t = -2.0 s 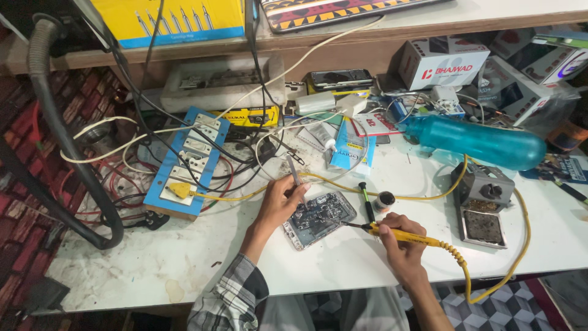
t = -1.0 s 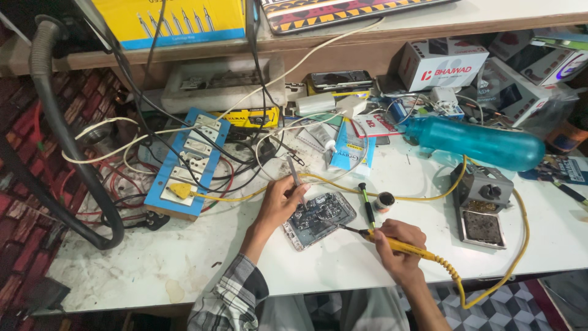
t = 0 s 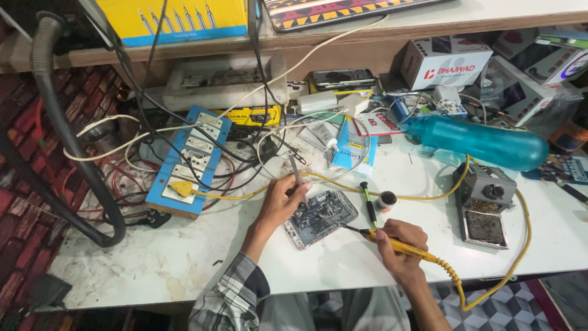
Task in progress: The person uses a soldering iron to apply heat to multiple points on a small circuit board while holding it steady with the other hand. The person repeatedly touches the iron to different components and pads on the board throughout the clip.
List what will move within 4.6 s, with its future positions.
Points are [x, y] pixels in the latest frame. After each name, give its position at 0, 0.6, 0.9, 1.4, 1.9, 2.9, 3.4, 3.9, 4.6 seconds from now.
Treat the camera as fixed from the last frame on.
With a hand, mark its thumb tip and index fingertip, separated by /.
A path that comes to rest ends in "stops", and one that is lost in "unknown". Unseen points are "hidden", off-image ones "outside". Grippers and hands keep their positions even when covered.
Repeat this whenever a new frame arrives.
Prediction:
left hand: [310, 185]/[307, 187] [301, 179]/[299, 181] [296, 175]/[295, 175] [302, 180]/[298, 184] [305, 182]/[300, 186] [310, 186]/[308, 190] [306, 182]/[301, 186] stops
right hand: [378, 230]/[380, 232] [380, 231]/[383, 238] [379, 231]/[383, 238] [378, 236]/[379, 240] [379, 237]/[379, 240] [383, 237]/[386, 242] [382, 235]/[383, 238] [383, 236]/[384, 240] [388, 237]/[391, 244]

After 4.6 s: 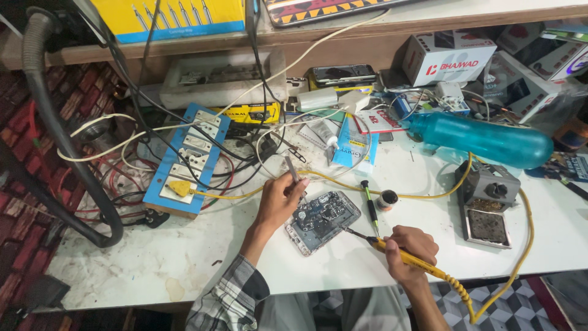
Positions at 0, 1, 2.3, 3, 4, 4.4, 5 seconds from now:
right hand: [389, 237]/[392, 243] [393, 235]/[393, 238] [389, 235]/[389, 237] [383, 233]/[385, 235] [384, 232]/[384, 232] [385, 232]/[386, 236] [393, 240]/[393, 241]

